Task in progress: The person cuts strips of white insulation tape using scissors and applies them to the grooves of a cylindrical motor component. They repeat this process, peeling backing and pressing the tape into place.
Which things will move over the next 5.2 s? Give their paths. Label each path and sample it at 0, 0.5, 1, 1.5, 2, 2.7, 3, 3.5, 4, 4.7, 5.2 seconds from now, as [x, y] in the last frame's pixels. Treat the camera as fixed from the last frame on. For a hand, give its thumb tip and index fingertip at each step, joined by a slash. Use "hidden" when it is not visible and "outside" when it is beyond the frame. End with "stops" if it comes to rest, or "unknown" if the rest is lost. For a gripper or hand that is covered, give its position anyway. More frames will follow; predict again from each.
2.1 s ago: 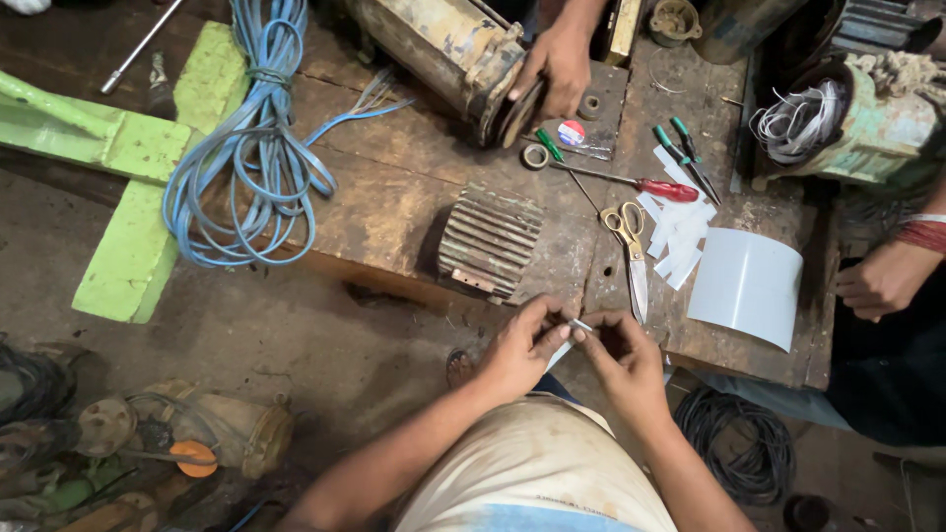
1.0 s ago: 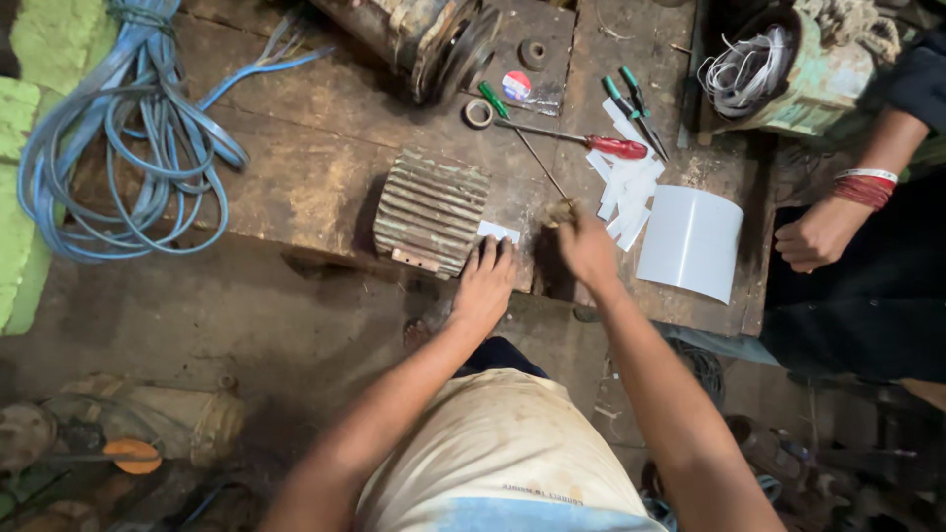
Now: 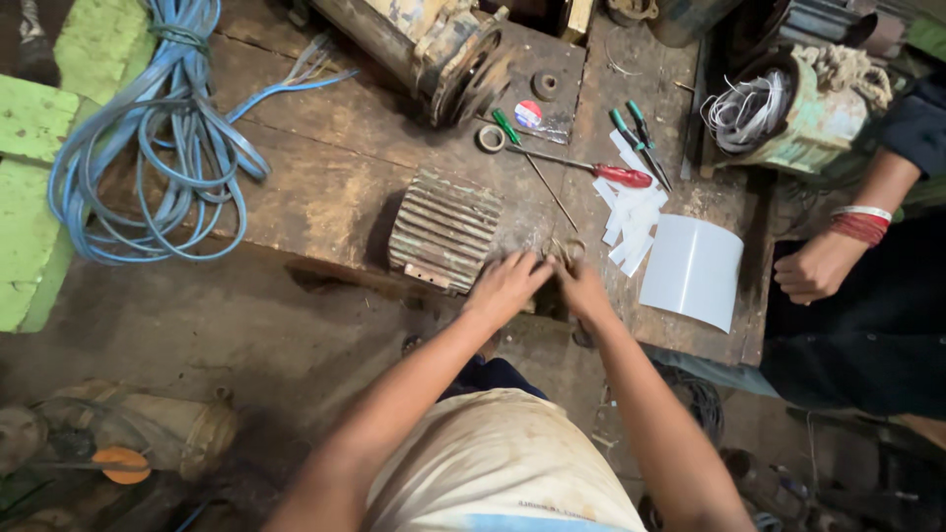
gold-handled scissors: [568, 259] [597, 288] [597, 275] [556, 274] [550, 243] [567, 262] [572, 223] [589, 234] stops
white insulation strip: [530, 272] [558, 298] [504, 235] [512, 241] [511, 239] [520, 237] [517, 238] [585, 253] [533, 299] [500, 260] [503, 256]
left hand: [533, 284]/[551, 264] [557, 278]/[546, 272] [550, 249]/[548, 238] [521, 277]/[529, 252] [527, 270]/[533, 244] [532, 273]/[536, 255] [546, 265]/[556, 248] [590, 283]/[575, 270] [517, 303]/[515, 294] [448, 324]/[441, 309] [430, 302]/[419, 289]
right hand: [546, 252]/[551, 253] [563, 285]/[562, 281] [573, 256]/[588, 249] [538, 252]/[540, 234] [539, 240]/[547, 228] [559, 248]/[555, 229] [572, 225]/[583, 210] [590, 251]/[579, 240] [545, 314]/[546, 288] [484, 254]/[485, 246] [494, 262]/[499, 252]

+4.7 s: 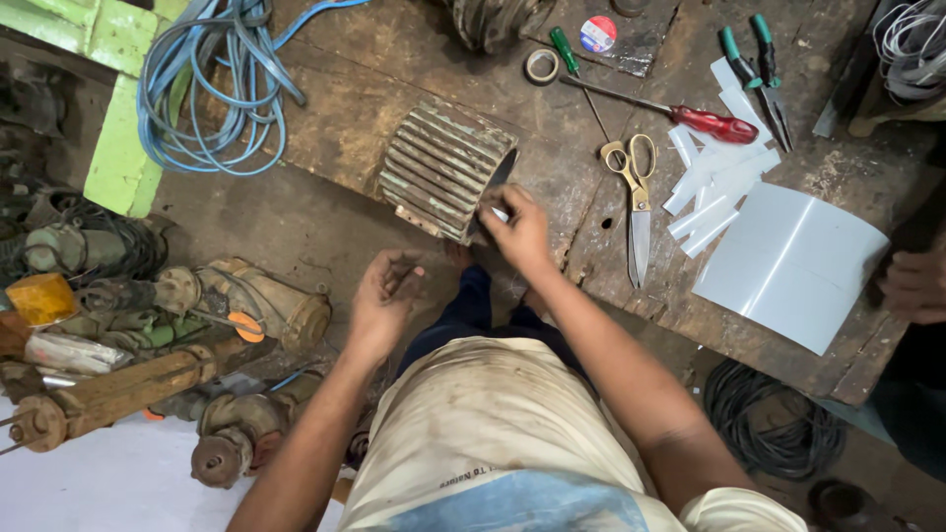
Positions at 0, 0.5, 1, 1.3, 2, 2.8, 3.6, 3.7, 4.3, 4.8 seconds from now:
left hand: [420, 275]/[417, 258] [399, 249]/[394, 234] [403, 167]/[385, 150] [401, 169]/[396, 153] [398, 174]/[393, 156] [369, 263]/[376, 250] [431, 293]/[434, 279] [440, 298]/[444, 281] [409, 291]/[415, 284] [427, 312]/[437, 292]
right hand: [482, 205]/[486, 197] [486, 217]/[495, 206] [481, 216]/[488, 205] [480, 211]/[490, 202] [644, 218]/[661, 210] [655, 242]/[673, 219] [616, 334]/[621, 310] [604, 329]/[615, 303] [588, 319]/[587, 294] [479, 321]/[486, 307]

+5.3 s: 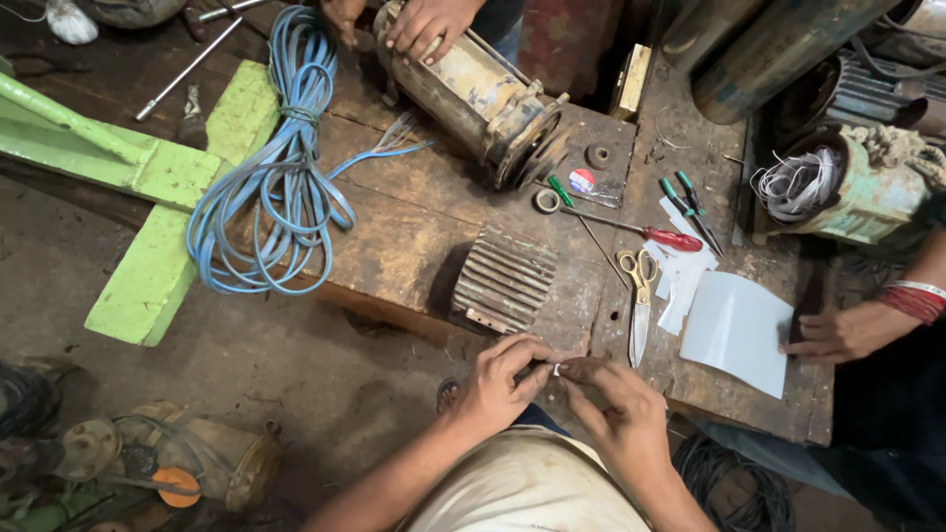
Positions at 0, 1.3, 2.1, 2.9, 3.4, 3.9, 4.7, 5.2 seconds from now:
gold-handled scissors: [641, 294] [641, 294] [641, 294] [641, 294] [611, 291] [594, 287] [633, 295] [672, 308]
white insulation strip: [557, 369] [550, 374] [569, 373] [631, 312] [569, 290] [564, 289] [599, 287] [637, 321]
left hand: [548, 368]/[553, 356] [553, 380]/[548, 348] [556, 372]/[559, 366] [609, 311]/[613, 302] [584, 322]/[590, 292] [579, 325]/[583, 292] [611, 328]/[621, 315] [636, 304]/[630, 295]
right hand: [569, 390]/[571, 371] [576, 382]/[575, 364] [573, 385]/[582, 382] [632, 314]/[647, 303] [615, 281]/[621, 270] [590, 286]/[588, 273] [608, 293]/[605, 297] [633, 307]/[629, 303]

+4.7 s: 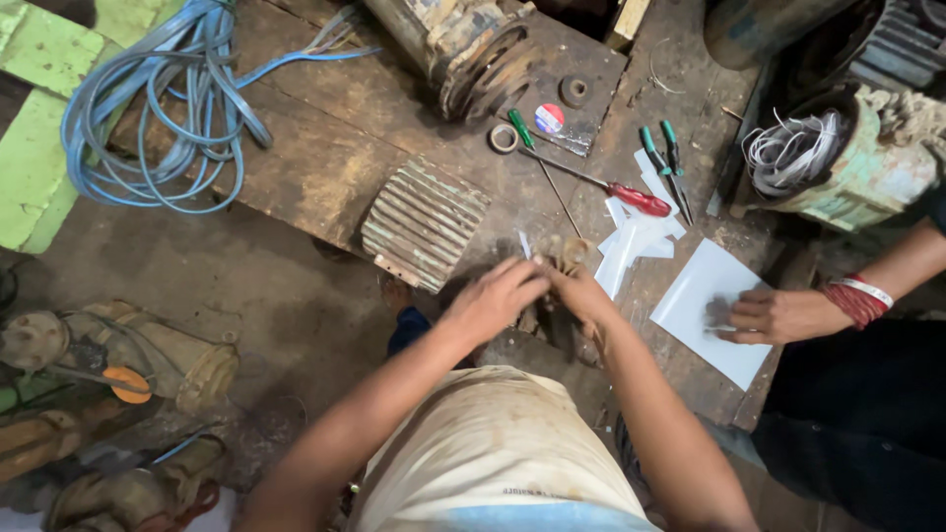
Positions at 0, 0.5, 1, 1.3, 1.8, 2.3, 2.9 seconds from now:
gold-handled scissors: [571, 260] [600, 283] [548, 252] [544, 252] [567, 275] [593, 256] [593, 256]
white insulation strip: [526, 248] [550, 294] [497, 247] [497, 247] [498, 247] [534, 270] [504, 268]
left hand: [528, 297]/[541, 284] [545, 277]/[542, 265] [519, 287]/[520, 268] [509, 288]/[518, 255] [510, 287]/[518, 263] [525, 274]/[531, 257] [477, 306]/[471, 291]
right hand: [538, 255]/[537, 259] [554, 276]/[552, 271] [541, 254]/[553, 238] [531, 251]/[535, 234] [535, 252]/[534, 236] [551, 281]/[570, 256] [499, 275]/[503, 258]

